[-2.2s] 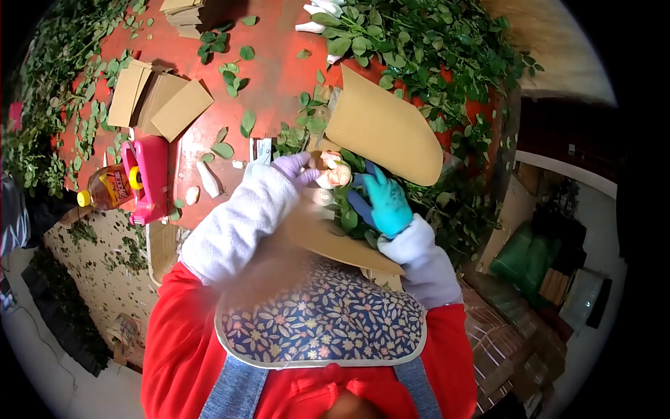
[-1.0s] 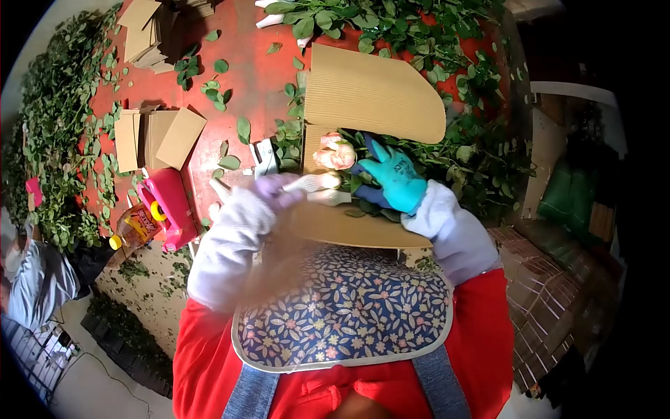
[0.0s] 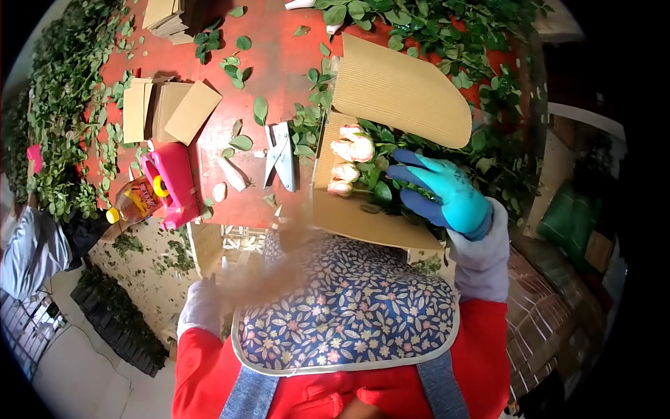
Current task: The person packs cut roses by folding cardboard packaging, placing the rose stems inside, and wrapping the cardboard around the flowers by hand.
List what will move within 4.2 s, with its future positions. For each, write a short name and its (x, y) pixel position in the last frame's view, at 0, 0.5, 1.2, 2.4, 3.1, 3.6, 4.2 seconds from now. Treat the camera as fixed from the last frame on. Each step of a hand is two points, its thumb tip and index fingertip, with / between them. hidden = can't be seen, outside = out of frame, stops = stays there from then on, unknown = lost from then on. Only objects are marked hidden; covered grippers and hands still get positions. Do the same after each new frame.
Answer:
bunch of pink and cream roses: (364, 161) (364, 159) (361, 157) (364, 151) (367, 154) (366, 160) (367, 177)
left hand: (240, 229)/(243, 217) (316, 168)/(322, 155) (322, 141)/(331, 149) (339, 192)/(343, 170) (340, 184)/(350, 167) stops
right hand: (408, 194)/(399, 171) (377, 189)/(385, 164) (377, 188)/(378, 164) (375, 169)/(375, 151) (366, 172)/(357, 162) (389, 160)/(392, 145) (380, 166)/(384, 159)

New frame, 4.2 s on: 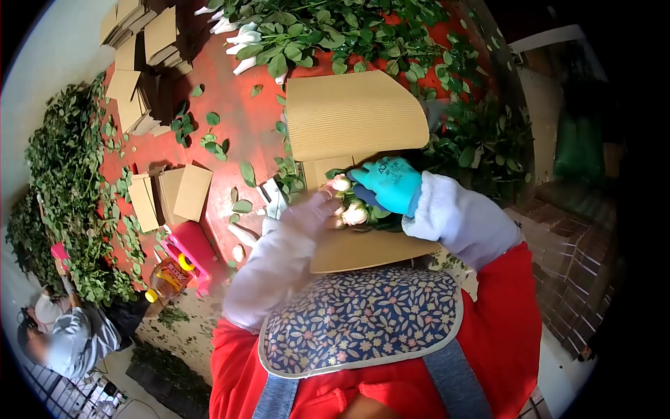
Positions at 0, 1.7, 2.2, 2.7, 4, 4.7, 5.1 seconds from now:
bunch of pink and cream roses: (354, 203) (355, 195) (342, 175) (333, 182) (337, 195) (340, 193) (338, 198)
left hand: (332, 218)/(337, 203) (332, 189)/(335, 180) (331, 210)/(343, 199) (325, 175)/(320, 187) (327, 171)/(333, 163) (321, 181)/(328, 167) (321, 178)/(329, 165)
right hand: (360, 190)/(363, 183) (380, 196)/(370, 188) (350, 169)/(346, 158) (349, 169)/(337, 152) (349, 182)/(342, 163) (355, 182)/(352, 171) (355, 191)/(357, 185)

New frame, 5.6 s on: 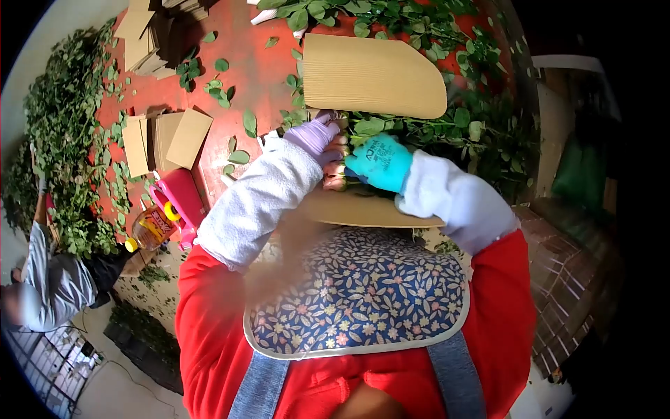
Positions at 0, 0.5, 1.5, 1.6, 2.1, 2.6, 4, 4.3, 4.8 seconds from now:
large corrugated cardboard wrapper: (371, 84) (371, 84) (366, 163) (360, 161) (369, 159) (373, 119) (359, 191) stops
bunch of pink and cream roses: (343, 155) (359, 142) hidden hidden hidden hidden hidden hidden hidden
small cardboard divider: (188, 138) (188, 138) (188, 138) (188, 138) (219, 128) (342, 131) (327, 139) stops
left hand: (339, 155)/(345, 127) (341, 158)/(346, 136) (287, 160)/(276, 129) (246, 149)/(229, 123) (206, 140)/(201, 130) (336, 156)/(323, 142) (335, 169)/(322, 147) (336, 168)/(324, 144) (336, 166)/(324, 156)
right hand: (362, 171)/(362, 168) (387, 168)/(375, 154) (361, 173)/(361, 142) (362, 180)/(359, 144) (358, 180)/(357, 143) (356, 185)/(352, 151) (362, 176)/(350, 138) stops

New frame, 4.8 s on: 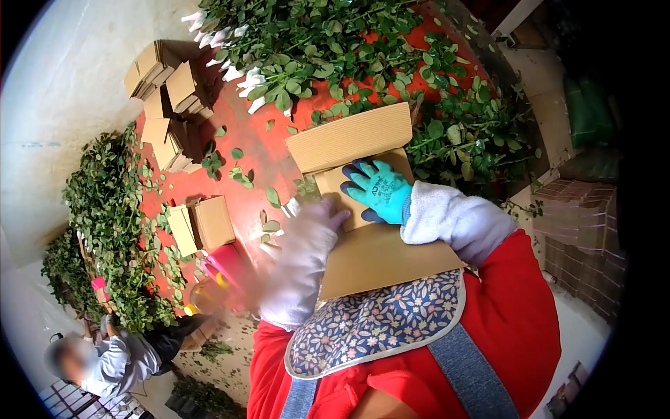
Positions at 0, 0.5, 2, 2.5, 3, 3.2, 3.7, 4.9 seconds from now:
large corrugated cardboard wrapper: (372, 226) (371, 228) (364, 187) (365, 194) (352, 149) stops
bunch of white-sleeved roses: hidden hidden hidden hidden (293, 53) (297, 50) (293, 56) (399, 210)
left hand: (345, 212)/(334, 207) (343, 213)/(331, 202) (355, 217)/(335, 170) (352, 215)/(332, 172) (354, 217)/(333, 174) (356, 217)/(334, 176) (358, 219)/(336, 181) (336, 211)/(341, 193)
right hand: (368, 212)/(348, 186) (366, 213)/(347, 184) (382, 241)/(365, 230) (375, 246)/(366, 228) (382, 186)/(366, 182) (318, 60)/(316, 49) (331, 53)/(324, 46) (436, 195)/(425, 192)

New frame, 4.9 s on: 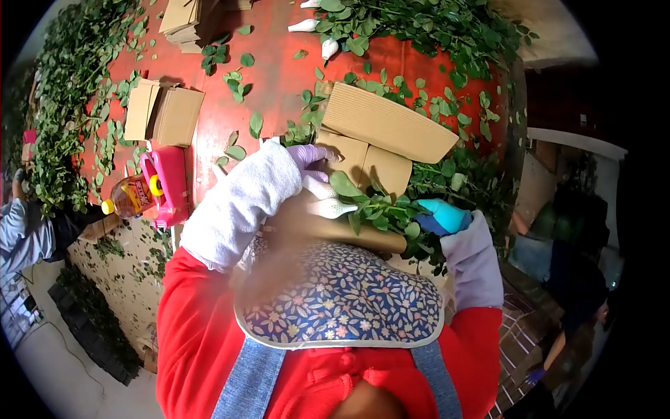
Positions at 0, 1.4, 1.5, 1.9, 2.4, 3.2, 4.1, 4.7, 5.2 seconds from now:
bunch of white-sleeved roses: (381, 213) (384, 211) (385, 208) (408, 212) (386, 202) (394, 203) (415, 200) (393, 219) (398, 213)
handful of white-sleeved roses: hidden hidden hidden (415, 4) (367, 4) outside (415, 86) (410, 178) (405, 182)
left hand: (322, 177)/(337, 163) (344, 206)/(340, 180) (342, 208)/(338, 175) (374, 226)/(372, 194) (340, 210)/(328, 188) (341, 207)/(331, 184) (384, 220)/(355, 188) (360, 226)/(357, 187) (329, 203)/(343, 168)
right hand: (414, 218)/(406, 210) (411, 219)/(414, 214) (411, 220)/(416, 216) (431, 213)/(436, 194) (376, 18)/(379, 4) (407, 17)/(411, 15) (478, 92)/(478, 73) (442, 197)/(440, 187) (440, 177)/(443, 176)

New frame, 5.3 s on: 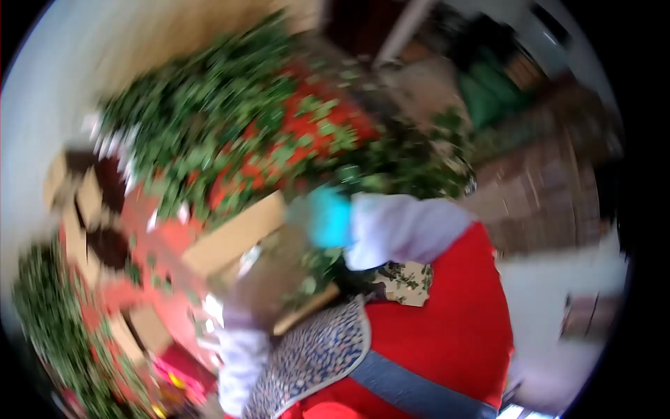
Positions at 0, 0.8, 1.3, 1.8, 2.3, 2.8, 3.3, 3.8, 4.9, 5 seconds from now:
bunch of white-sleeved roses: (314, 278) (300, 287) (304, 285) (306, 284) (303, 282) (304, 274) (292, 269) stops
handful of white-sleeved roses: (293, 249) (281, 251) (276, 254) (278, 257) (296, 256) stops
single white-sleeved rose: hidden hidden hidden hidden (494, 114) (287, 106) (176, 109) hidden hidden hidden
large leafy bundle of sleeved roses: hidden hidden hidden hidden (186, 83) (186, 83) (186, 83) (171, 98) (186, 123) (192, 135)
right hand: (306, 207)/(307, 201) (294, 243)/(292, 237) (292, 240)/(288, 235) (307, 258)/(295, 243) (473, 126)/(470, 119) (345, 102)/(328, 77) (180, 106)/(171, 106) (173, 114)/(170, 112) (198, 113)/(191, 107) (207, 131)/(199, 125)

